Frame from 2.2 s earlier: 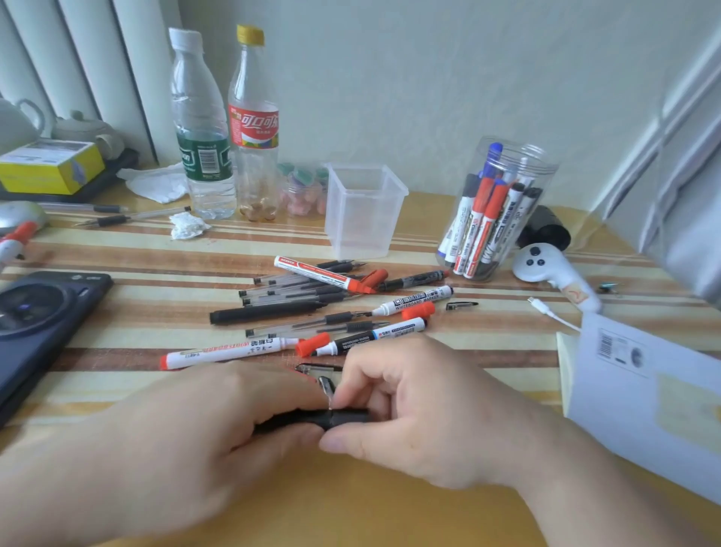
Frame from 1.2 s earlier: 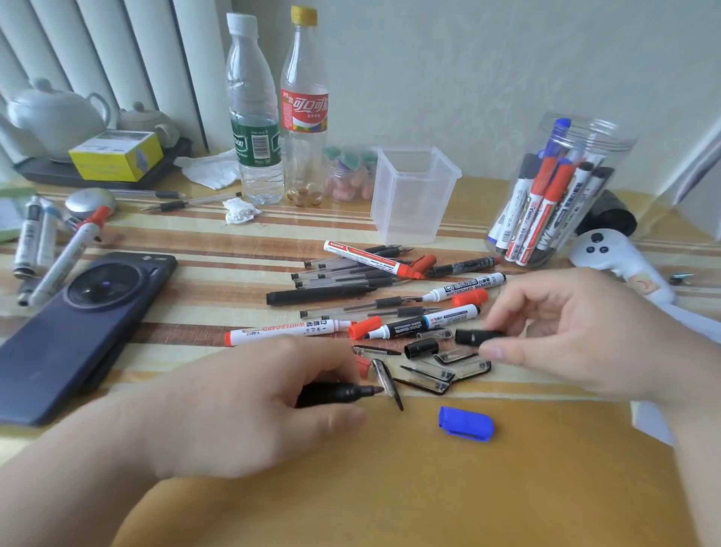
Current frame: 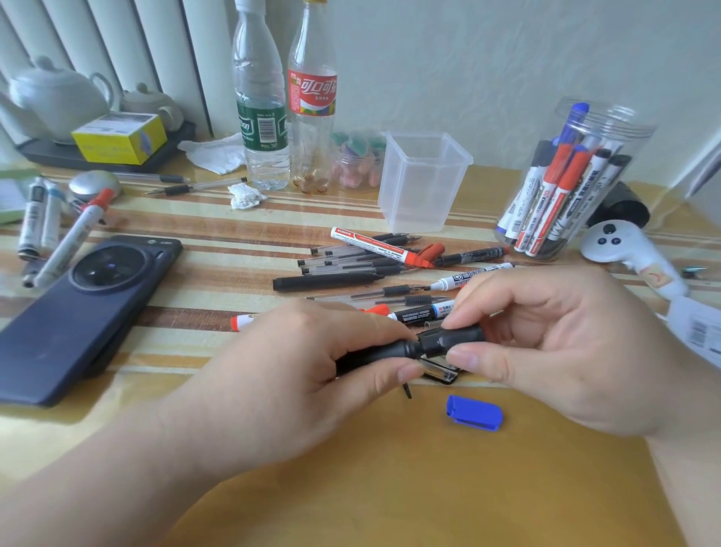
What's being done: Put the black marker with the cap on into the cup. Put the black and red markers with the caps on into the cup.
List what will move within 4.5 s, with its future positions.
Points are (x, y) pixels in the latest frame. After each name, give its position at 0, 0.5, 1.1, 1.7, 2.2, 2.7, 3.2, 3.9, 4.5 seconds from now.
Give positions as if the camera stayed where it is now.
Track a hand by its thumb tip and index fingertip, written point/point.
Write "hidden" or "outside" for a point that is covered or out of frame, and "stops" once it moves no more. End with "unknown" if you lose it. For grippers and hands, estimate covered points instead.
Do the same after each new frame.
thick black marker: (360, 358) (365, 353) (383, 324) (365, 362) (352, 388) (340, 407) (325, 429) stops
black marker cap: (453, 338) (437, 336) (439, 305) (416, 350) (401, 380) (412, 438) (404, 436) stops
black-barreled marker with red tip: (469, 257) (469, 257) (469, 257) (469, 257) (469, 257) (456, 259) (480, 239) (506, 291) (424, 298)
small bright red cap: (377, 310) (377, 310) (377, 310) (377, 310) (377, 310) (377, 310) (372, 312) (382, 315) (354, 241)
left hand: (419, 357)/(414, 354) (412, 346)/(401, 337) (409, 329)/(426, 307) unknown
right hand: (464, 347)/(452, 321) (430, 337)/(433, 325) (435, 340)/(425, 299) (500, 319)/(496, 325) (484, 269)/(478, 266) (470, 253)/(457, 243) (488, 241)/(467, 234) (482, 273)/(478, 269) (428, 310)/(421, 314)

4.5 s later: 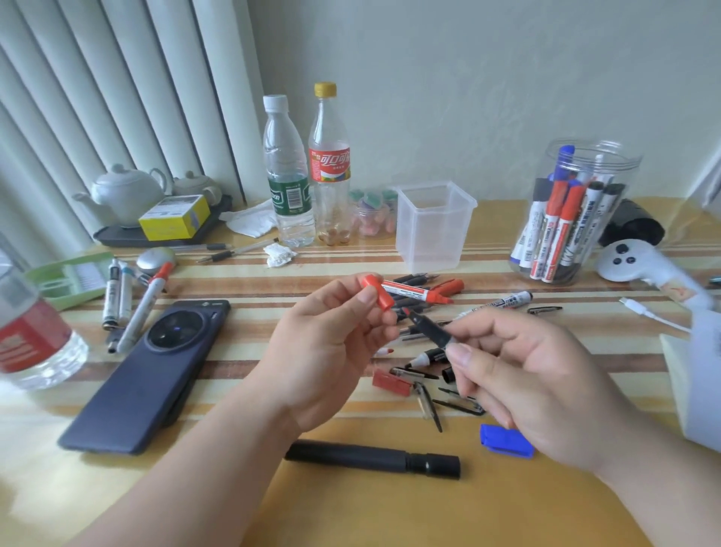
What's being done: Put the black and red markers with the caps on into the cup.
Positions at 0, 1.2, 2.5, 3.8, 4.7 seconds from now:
black-barreled marker with red tip: (442, 337) (482, 357) (471, 353) (480, 368) (401, 272)
small bright red cap: (377, 291) (396, 328) (357, 328) (378, 343) (329, 322)
pale red cylindrical cap: (392, 383) (392, 383) (370, 295) (415, 343) (357, 302)
red-and-white paint marker: (411, 291) (411, 291) (411, 291) (411, 291) (390, 287)
left hand: (377, 292)/(390, 288) (414, 337)/(418, 343) (366, 299)/(389, 285) (419, 329)/(427, 359) (364, 304)/(375, 302)
right hand: (447, 346)/(442, 351) (461, 366)/(452, 340) (462, 362)/(451, 348) (448, 370)/(441, 358) (403, 289)/(411, 292)

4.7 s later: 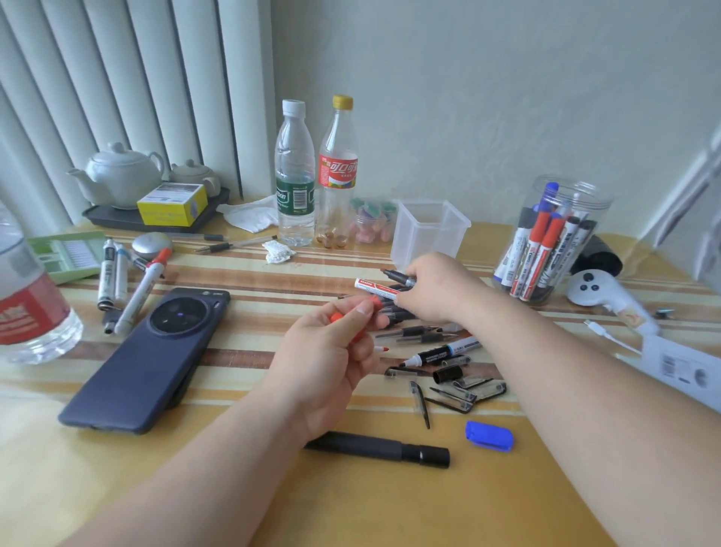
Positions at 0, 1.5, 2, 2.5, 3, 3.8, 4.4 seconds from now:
black-barreled marker with red tip: (403, 280) (472, 283) (506, 278) (460, 368) (426, 379) (490, 262) (541, 285)
small bright red cap: (338, 319) (373, 342) (354, 333) (323, 366) (275, 284) (285, 284) (375, 331)
pale red cylindrical cap: (372, 302) (407, 324) (373, 357) (345, 384) (307, 272) (319, 263) (417, 321)
red-and-white paint marker: (389, 292) (458, 275) (487, 272) (432, 383) (405, 425) (410, 433) (410, 433)
white marker with red end: (299, 350) (299, 350) (299, 350) (299, 350) (299, 350) (452, 287) (502, 273)
left hand: (373, 305)/(382, 304) (410, 330)/(422, 342) (403, 318)/(398, 332) (366, 400)/(358, 390) (302, 268)/(309, 281) (328, 264)/(325, 271) (415, 319)/(403, 336)
right hand: (400, 296)/(407, 299) (438, 289)/(441, 315) (474, 273)/(478, 299) (430, 408)/(467, 397) (388, 421)/(416, 403) (445, 288)/(467, 292) (478, 283)/(484, 306)

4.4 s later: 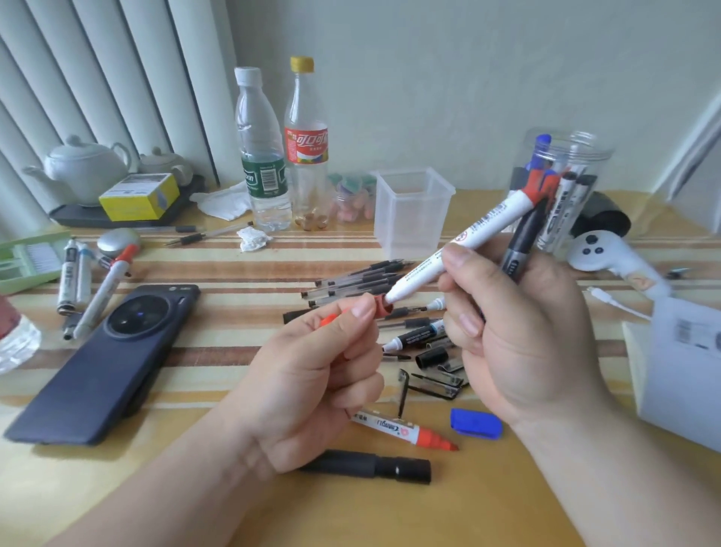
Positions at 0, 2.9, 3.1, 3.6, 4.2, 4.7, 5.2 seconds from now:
black-barreled marker with red tip: (516, 254) (421, 320) (417, 326) (404, 327) (405, 316) (537, 212) (670, 63)
small bright red cap: (329, 321) (312, 304) (285, 306) (293, 366) (320, 381) (431, 262) hidden
pale red cylindrical cap: (377, 306) (308, 263) (327, 269) (295, 273) (325, 282) (358, 306) (377, 321)
white marker with red end: (464, 244) (365, 316) (359, 316) (346, 342) (342, 309) (503, 188) (587, 113)
left hand: (375, 304)/(362, 325) (306, 262)/(361, 278) (327, 272)/(366, 291) (292, 258)/(305, 268) (317, 273)/(339, 285) (377, 314)/(372, 293) (393, 336)/(393, 323)
right hand: (444, 257)/(451, 284) (372, 315)/(344, 320) (368, 314)/(347, 322) (354, 344)/(364, 366) (349, 329)/(366, 358) (479, 201)/(485, 237) (616, 117)/(617, 105)

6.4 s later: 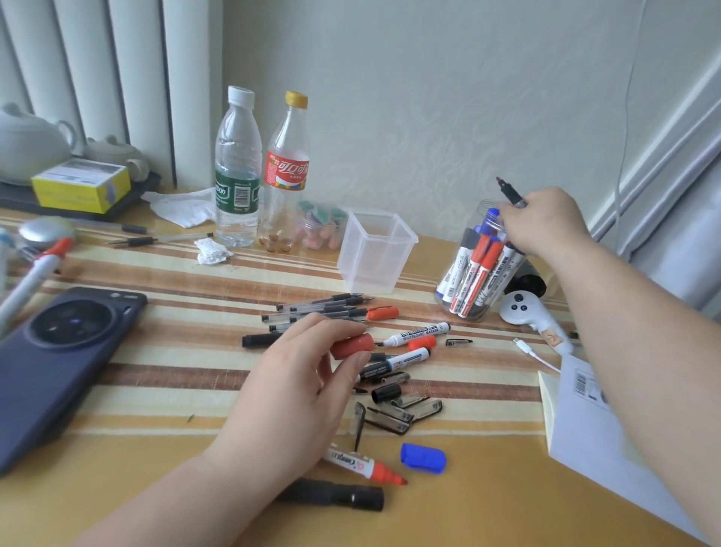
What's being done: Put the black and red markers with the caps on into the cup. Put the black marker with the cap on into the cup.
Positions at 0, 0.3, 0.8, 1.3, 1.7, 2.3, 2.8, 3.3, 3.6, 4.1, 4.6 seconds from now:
black-barreled marker with red tip: (515, 197) (522, 202) (410, 366) (414, 358) (428, 359) (427, 383) (406, 387) (432, 390) (404, 412) (416, 416) (416, 416)
pale red cylindrical cap: (353, 346) (345, 339) (300, 304) (293, 302) (347, 341) (361, 373) (343, 374) (307, 347) (326, 374) hidden hidden
red-and-white paint marker: (357, 464) (357, 464) (357, 464) (357, 464) (357, 464) (357, 464) (357, 464) (357, 464) (357, 464) (341, 465) (353, 438)
orange-red cap with clip: (382, 314) (382, 314) (382, 314) (382, 314) (382, 314) (382, 314) (382, 314) (382, 314) (382, 314) (379, 313) (415, 279)
left hand: (362, 356)/(368, 332) (357, 344)/(350, 335) (297, 290)/(311, 303) (287, 307)/(295, 290) (337, 346)/(344, 330) (376, 376)/(370, 372) (369, 392)/(366, 380) (336, 356)/(326, 342) (348, 385)/(342, 367) (359, 478)/(348, 455) (350, 429)/(341, 422)
right hand: (508, 207)/(515, 230) (490, 218)/(488, 229) (406, 377)/(401, 365) (411, 369)/(413, 360) (419, 372)/(410, 354) (408, 390)/(398, 375) (381, 394)/(379, 385) (419, 405)/(421, 386) (398, 425)/(398, 411) (387, 313)/(381, 309) (411, 273)/(414, 267)

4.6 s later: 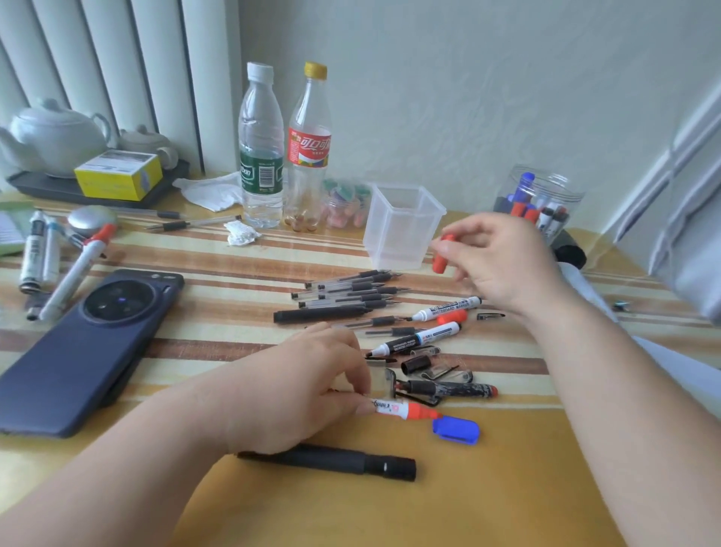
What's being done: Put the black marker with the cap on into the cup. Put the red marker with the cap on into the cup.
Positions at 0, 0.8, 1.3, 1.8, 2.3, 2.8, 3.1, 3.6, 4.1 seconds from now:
black-barreled marker with red tip: (446, 389) (446, 389) (446, 389) (446, 389) (446, 389) (446, 389) (446, 389) (412, 329) (423, 330)
red-and-white paint marker: (383, 407) (420, 327) (392, 340) (384, 336) (369, 389) (362, 378) (366, 376) (372, 373) (372, 373)
orange-red cap with clip: (443, 253) (491, 284) (453, 311) (445, 306) (483, 303) (475, 313) (470, 312) (482, 296) (487, 292)
left hand: (380, 399)/(371, 393) (400, 336)/(393, 344) (409, 341)/(416, 332) (408, 333)/(409, 332) (386, 391)/(359, 390) (391, 394)/(371, 367) (445, 398)/(442, 365) (413, 324)/(401, 318) (436, 333)/(431, 340)
right hand: (438, 245)/(441, 239) (506, 269)/(499, 267) (463, 303)/(465, 290) (452, 294)/(461, 286) (479, 287)/(493, 290) (465, 296)/(473, 295) (460, 296)/(468, 294) (486, 281)/(486, 274) (503, 271)/(501, 269)

